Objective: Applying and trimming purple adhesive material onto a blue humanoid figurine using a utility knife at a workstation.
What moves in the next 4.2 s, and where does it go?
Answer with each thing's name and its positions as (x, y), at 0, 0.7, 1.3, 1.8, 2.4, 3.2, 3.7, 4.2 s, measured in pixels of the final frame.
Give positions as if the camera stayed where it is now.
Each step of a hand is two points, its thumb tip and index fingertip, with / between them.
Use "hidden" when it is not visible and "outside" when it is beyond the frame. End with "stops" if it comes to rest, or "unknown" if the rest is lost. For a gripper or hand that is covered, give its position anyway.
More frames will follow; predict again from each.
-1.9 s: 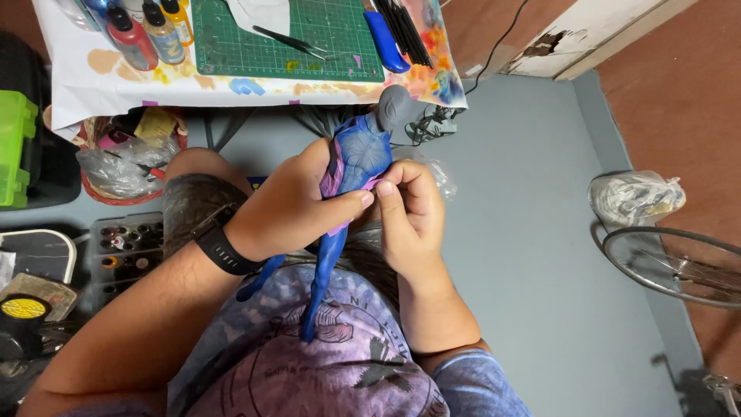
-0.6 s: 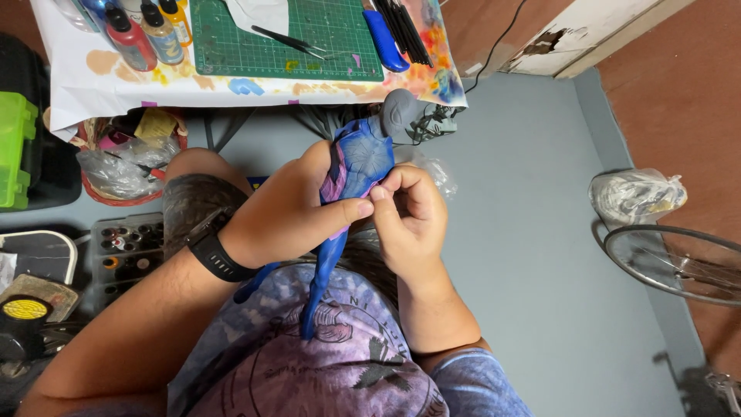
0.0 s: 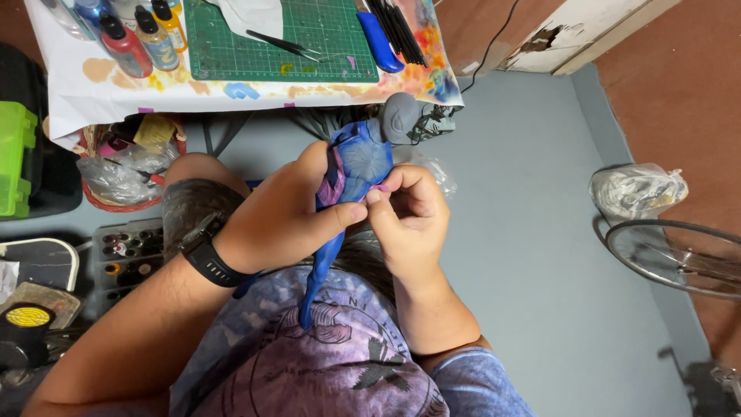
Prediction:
left hand: (361, 206)/(352, 171) (360, 201)/(357, 164) (360, 194)/(355, 171) (363, 195)/(349, 176) (365, 197)/(333, 141) (364, 197)/(335, 144) (360, 196)/(335, 158) (361, 201)/(334, 143)
right hand: (373, 189)/(384, 193) (370, 187)/(381, 190) (379, 186)/(389, 186) (384, 190)/(383, 190) (377, 187)/(383, 191) (376, 185)/(389, 183) (372, 204)/(368, 193) (372, 205)/(369, 196)

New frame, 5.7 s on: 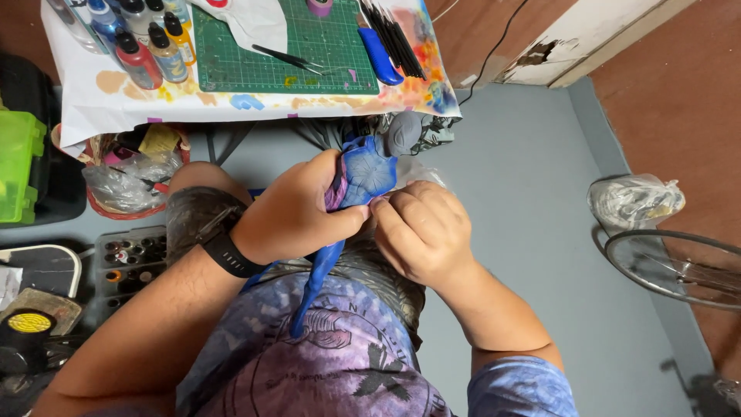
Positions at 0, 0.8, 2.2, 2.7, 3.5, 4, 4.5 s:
left hand: (359, 206)/(351, 165) (356, 203)/(359, 183) (354, 203)/(351, 188) (368, 214)/(340, 155) (367, 212)/(345, 156) stops
right hand: (374, 215)/(376, 206) (379, 196)/(385, 201) (376, 196)/(388, 206) (384, 198)/(397, 205) (381, 197)/(396, 206) (381, 198)/(412, 175) (379, 198)/(400, 161)

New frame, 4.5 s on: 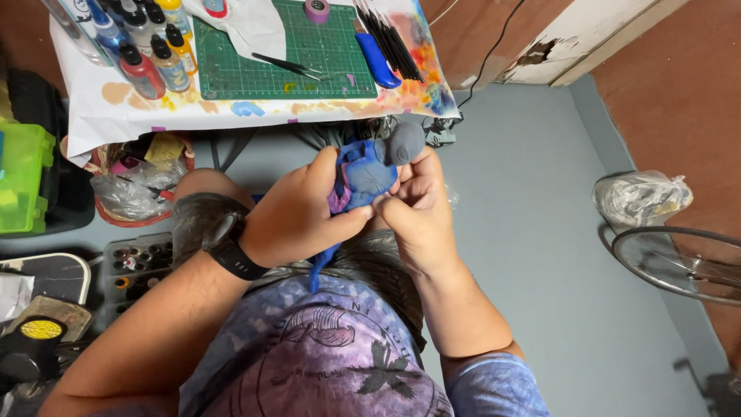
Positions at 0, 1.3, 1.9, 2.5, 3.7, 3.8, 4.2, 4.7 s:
left hand: (362, 209)/(345, 162) (359, 196)/(357, 176) (361, 198)/(357, 173) (362, 194)/(356, 174) (368, 204)/(336, 151) (365, 203)/(336, 151) (366, 201)/(342, 148) (364, 209)/(338, 151)
right hand: (379, 199)/(398, 162) (377, 195)/(374, 193) (381, 189)/(387, 185) (379, 188)/(384, 188) (381, 185)/(391, 193) (384, 188)/(395, 190) (377, 188)/(401, 163) (378, 192)/(398, 163)

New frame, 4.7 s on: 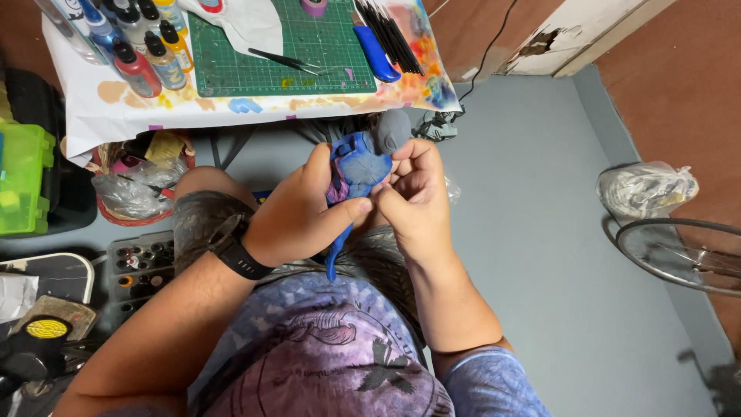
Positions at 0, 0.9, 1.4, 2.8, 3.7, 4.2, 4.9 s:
left hand: (364, 205)/(337, 147) (368, 189)/(338, 140) (356, 179)/(354, 146) (367, 185)/(368, 168) (371, 189)/(371, 171) (364, 196)/(367, 175) (366, 196)/(365, 176)
right hand: (378, 188)/(398, 157) (372, 180)/(391, 149) (378, 179)/(388, 168) (377, 173)/(381, 177) (375, 175)/(379, 181) stops

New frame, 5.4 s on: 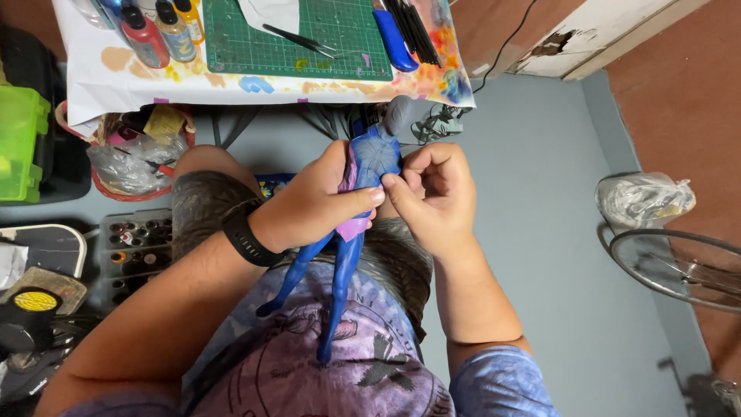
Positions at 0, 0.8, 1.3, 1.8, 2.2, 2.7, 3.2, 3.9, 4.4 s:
blue humanoid figurine: (362, 197) (361, 198) (360, 192) (360, 187) (361, 187) (359, 184) (301, 155) (273, 122) (281, 125)
left hand: (371, 189)/(367, 163) (379, 194)/(382, 168) (380, 180)/(383, 171) (379, 190)/(380, 160) (373, 177)/(384, 148) (370, 169)/(383, 143) (313, 140)/(308, 127) (286, 116)/(280, 82) (293, 115)/(292, 93)
right hand: (392, 174)/(418, 166) (387, 196)/(383, 185) (392, 194)/(391, 166) (398, 178)/(401, 165) (379, 172)/(390, 158) (389, 160)/(409, 137) (401, 111)/(394, 109) (331, 46)/(328, 39) (357, 59)/(355, 56)

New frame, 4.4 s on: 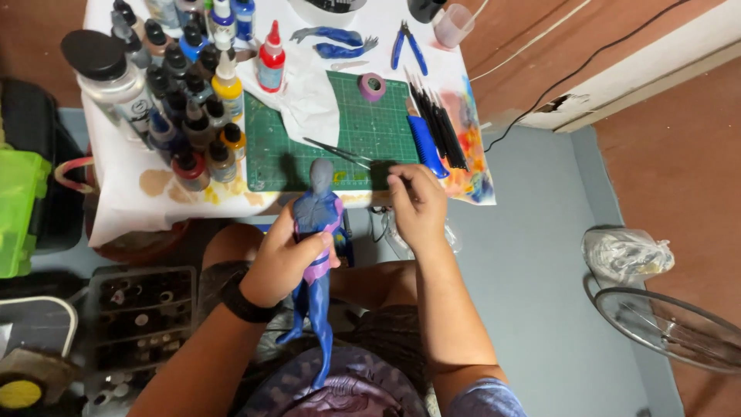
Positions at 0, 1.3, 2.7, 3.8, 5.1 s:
blue humanoid figurine: (315, 244) (385, 309) (416, 375) (414, 374) (413, 361)
blue utility knife: (424, 142) (568, 275) (545, 374) (544, 375) (496, 397)
left hand: (329, 236)/(328, 211) (407, 305)/(411, 285) (446, 378)/(441, 358) (444, 376)/(436, 358) (443, 373)/(412, 296)
right hand: (392, 175)/(390, 172) (534, 284)/(587, 262) (528, 375)/(530, 349) (526, 377)/(526, 348) (454, 345)/(481, 391)

